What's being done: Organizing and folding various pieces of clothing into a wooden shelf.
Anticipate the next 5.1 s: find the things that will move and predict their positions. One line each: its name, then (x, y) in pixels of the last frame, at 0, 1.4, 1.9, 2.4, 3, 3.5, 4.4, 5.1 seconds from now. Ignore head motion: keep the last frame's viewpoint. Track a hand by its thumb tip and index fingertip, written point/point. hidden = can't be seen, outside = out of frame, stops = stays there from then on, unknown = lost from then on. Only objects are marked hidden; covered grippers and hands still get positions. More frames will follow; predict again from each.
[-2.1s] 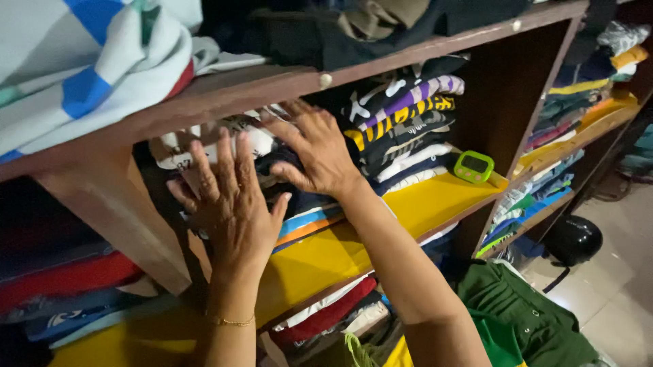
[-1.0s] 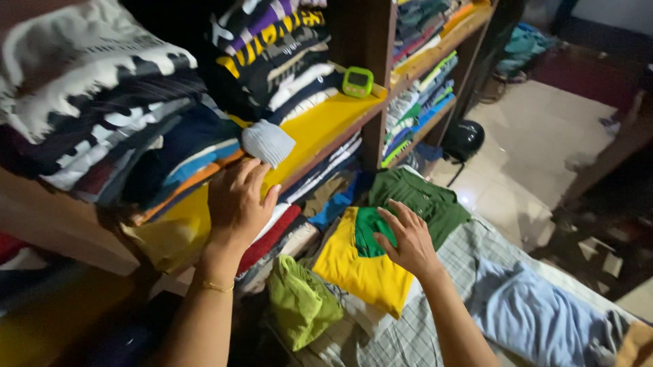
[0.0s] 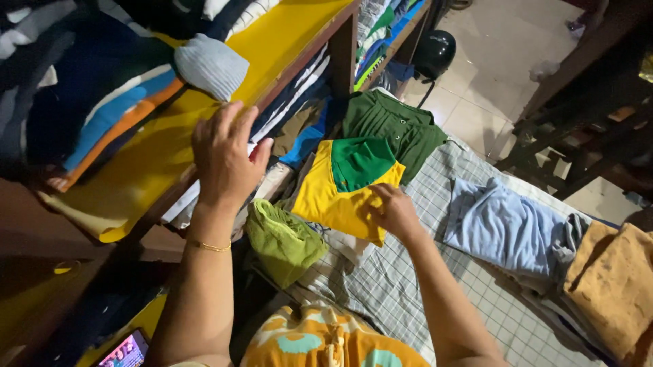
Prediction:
yellow polo shirt with green collar: (345, 189) (367, 197) (385, 171) (401, 121) (404, 127) (391, 130) (388, 141) (388, 141)
light blue folded garment: (502, 227) (502, 227) (502, 227) (502, 227) (502, 227) (502, 227) (493, 243) (526, 224)
left hand: (271, 139)/(253, 107) (315, 170)/(336, 165) (352, 175)/(367, 164) (365, 125)/(370, 104) (365, 138)/(369, 112) (348, 140)/(362, 126) (372, 223)/(387, 211) (426, 222)/(423, 222)
right hand: (371, 209)/(370, 188) (340, 227)/(342, 195) (418, 190)/(398, 191) (419, 154)/(447, 135) (421, 155)/(441, 139) (408, 162)/(425, 132) (468, 269)/(468, 241) (503, 239)/(506, 226)

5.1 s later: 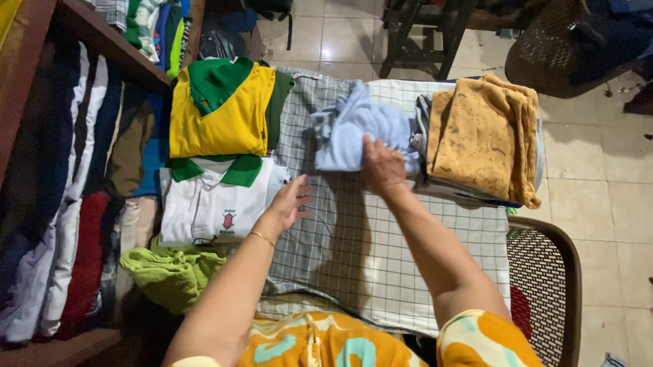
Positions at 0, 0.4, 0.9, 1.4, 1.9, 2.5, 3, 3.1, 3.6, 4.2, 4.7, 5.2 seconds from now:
light blue folded garment: (362, 133) (344, 153) (347, 156) (357, 166) (354, 160) (341, 157) (319, 113) (313, 106) (302, 107) (310, 154) (304, 161) (317, 162)
brown shirt with white lettering: hidden hidden hidden hidden (354, 202) (357, 203) (345, 186) (348, 179) (366, 211) (362, 193) (304, 124) (318, 124)
left hand: (302, 177)/(307, 176) (304, 158)/(322, 159) (319, 155)/(314, 141) (326, 174)/(331, 175) (333, 161)/(331, 171) (338, 169)/(346, 168) (315, 128)/(321, 120) (308, 122)/(315, 112) (300, 124)/(312, 114) (308, 172)/(323, 175) (268, 153)/(285, 154) (293, 136)/(298, 147)
right hand: (372, 153)/(368, 139) (342, 199)/(334, 154) (378, 172)/(388, 170) (404, 182)/(411, 181) (385, 178)/(404, 172) (377, 186)/(383, 192) (371, 179)/(378, 197) (362, 175)/(361, 190) (379, 214)/(378, 213) (380, 194)/(381, 175) (334, 146)/(338, 139) (336, 145)/(351, 150)

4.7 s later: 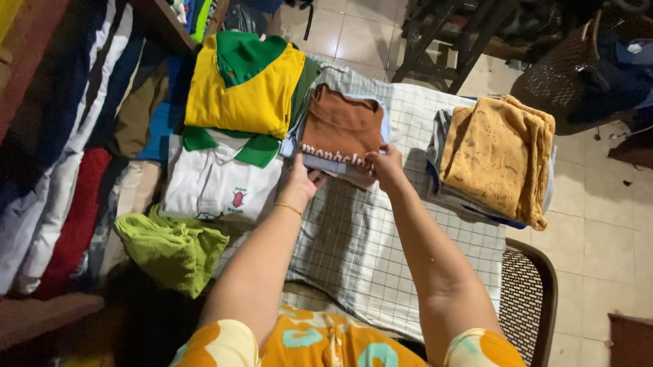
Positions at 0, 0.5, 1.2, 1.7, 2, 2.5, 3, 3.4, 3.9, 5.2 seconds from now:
light blue folded garment: (332, 163) (345, 166) (327, 177) stops
brown shirt with white lettering: (342, 127) (353, 130) (349, 133) (337, 146) stops
left hand: (297, 150)/(311, 154) (324, 137)/(324, 149) (317, 145)/(284, 148) (301, 176)/(281, 149) (251, 184)/(233, 164) (203, 202)/(189, 184) (195, 214)/(185, 200) (53, 215)/(43, 211) outside (3, 271)/outside
right hand: (368, 153)/(372, 146) (372, 152)/(384, 158) (378, 167)/(391, 159) (368, 177)/(379, 166) (331, 186)/(332, 181) (273, 216)/(277, 219) (277, 205)/(283, 195) (228, 198)/(230, 188) (52, 239)/(55, 233) (40, 244)/(44, 238)

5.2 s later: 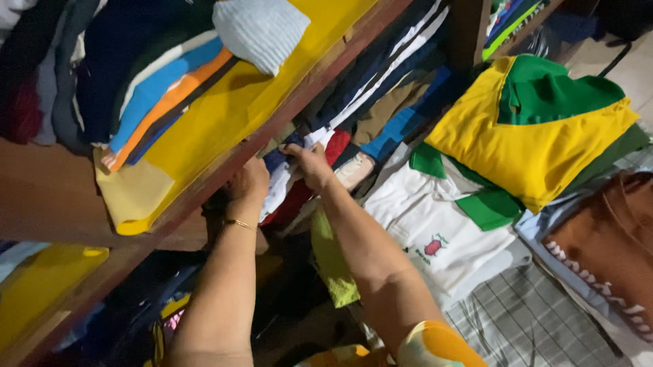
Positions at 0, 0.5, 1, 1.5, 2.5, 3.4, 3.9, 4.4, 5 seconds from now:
yellow polo shirt with green collar: (533, 131) (533, 131) (533, 131) (533, 131) (533, 131) (555, 124) (483, 165) (339, 189) (284, 176)
left hand: (261, 156)/(247, 143) (267, 164)/(262, 159) (293, 185)/(283, 177) (288, 120)/(272, 107) (365, 170)/(360, 139) (460, 170)/(462, 161) (402, 152)/(443, 141) (290, 179)/(311, 158) (225, 184)/(235, 164)
right hand: (287, 148)/(290, 143) (295, 152)/(313, 148) (311, 159)/(319, 148) (296, 156)/(322, 148) (501, 156)/(521, 147) (564, 155)/(560, 169) (583, 189)/(562, 174) (382, 186)/(373, 166) (296, 115)/(283, 104)

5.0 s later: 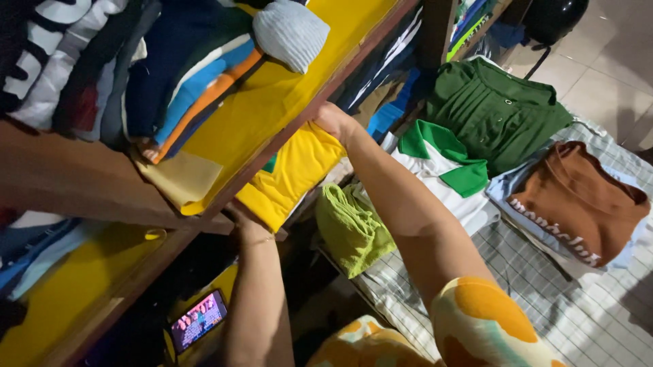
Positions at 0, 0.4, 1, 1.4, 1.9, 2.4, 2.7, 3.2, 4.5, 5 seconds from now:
yellow polo shirt with green collar: (291, 173) (288, 159) (282, 159) (281, 165) (304, 162) (360, 213) stops
left hand: (240, 185)/(244, 167) (236, 187)/(224, 179) (262, 148)/(248, 137) (257, 141)/(251, 129) (280, 131)/(273, 121) (400, 163)/(402, 137) (516, 179)/(525, 156) (566, 214)/(572, 201) (611, 303)/(620, 296) outside/(635, 285)
right hand: (296, 118)/(283, 108) (285, 92)/(270, 81) (284, 145)/(273, 132) (294, 126)/(293, 108) (323, 135)/(325, 110) (432, 159)/(442, 135) (550, 191)/(561, 175) (641, 245)/(646, 232) outside outside

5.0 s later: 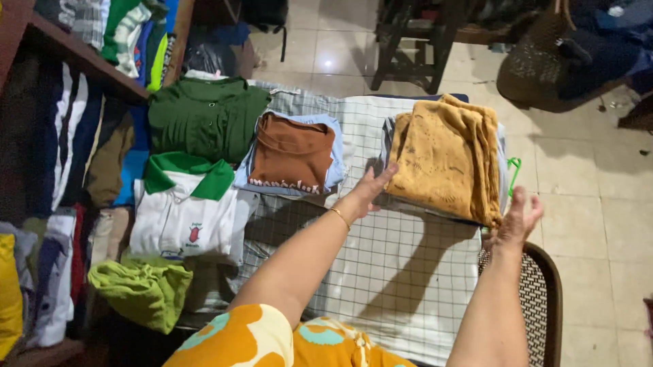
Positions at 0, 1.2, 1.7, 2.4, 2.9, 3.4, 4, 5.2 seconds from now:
light blue folded garment: (286, 190) (286, 190) (286, 190) (292, 170) (295, 171) (193, 111) (189, 130) (222, 120)
brown shirt with white lettering: (292, 153) (292, 153) (292, 153) (304, 132) (314, 133) (206, 74) (187, 89) (202, 87)
clothes stack topped with mustard towel: (446, 160) (440, 151) (412, 159) (398, 181) stops
left hand: (393, 167)/(369, 167) (398, 167)/(405, 168) (376, 173)/(384, 178) (304, 164)/(309, 172) (317, 147)/(321, 152) (211, 96)/(216, 96) (194, 120)/(208, 121) (149, 172)/(139, 164)
right hand: (520, 186)/(538, 194) (470, 188)/(459, 185) (444, 195)/(442, 192) (384, 135)/(396, 115) (350, 155)/(345, 162) (253, 89)/(257, 76) (240, 114)/(260, 106) (213, 194)/(216, 186)

